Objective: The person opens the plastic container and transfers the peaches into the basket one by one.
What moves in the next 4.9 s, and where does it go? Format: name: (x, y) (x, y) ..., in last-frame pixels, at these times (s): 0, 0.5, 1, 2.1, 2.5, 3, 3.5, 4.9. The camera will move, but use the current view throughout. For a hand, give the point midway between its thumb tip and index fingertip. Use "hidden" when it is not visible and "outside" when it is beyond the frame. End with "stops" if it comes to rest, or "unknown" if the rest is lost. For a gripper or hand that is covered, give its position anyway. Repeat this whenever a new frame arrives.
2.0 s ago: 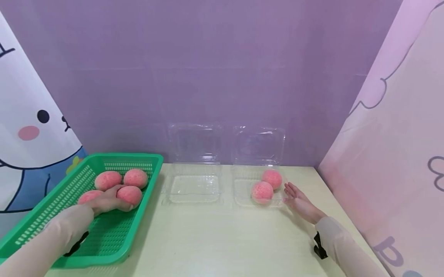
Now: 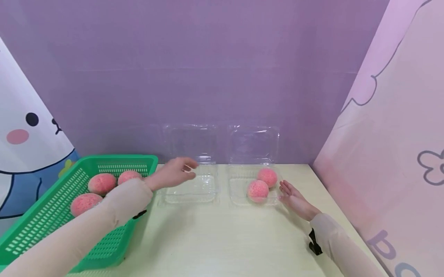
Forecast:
pink peach: (258, 192) (258, 192) (258, 192) (258, 189) (254, 188) (254, 187) (254, 187) (230, 160)
left hand: (195, 171) (226, 184) (254, 190) (262, 187) (258, 186) (257, 189) (256, 187) (232, 162)

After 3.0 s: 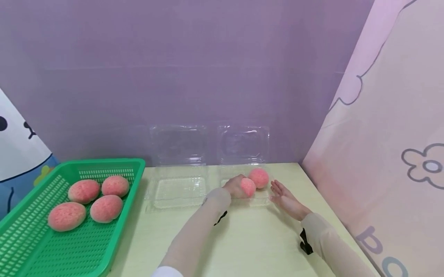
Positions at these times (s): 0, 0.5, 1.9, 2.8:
pink peach: (246, 188) (246, 187) (221, 161) hidden
left hand: (248, 190) (248, 188) (224, 164) unknown

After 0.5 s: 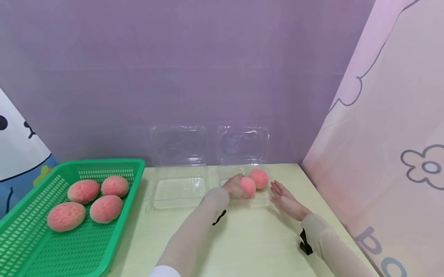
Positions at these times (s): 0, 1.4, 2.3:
pink peach: (246, 188) (221, 162) hidden
left hand: (247, 189) (224, 164) unknown

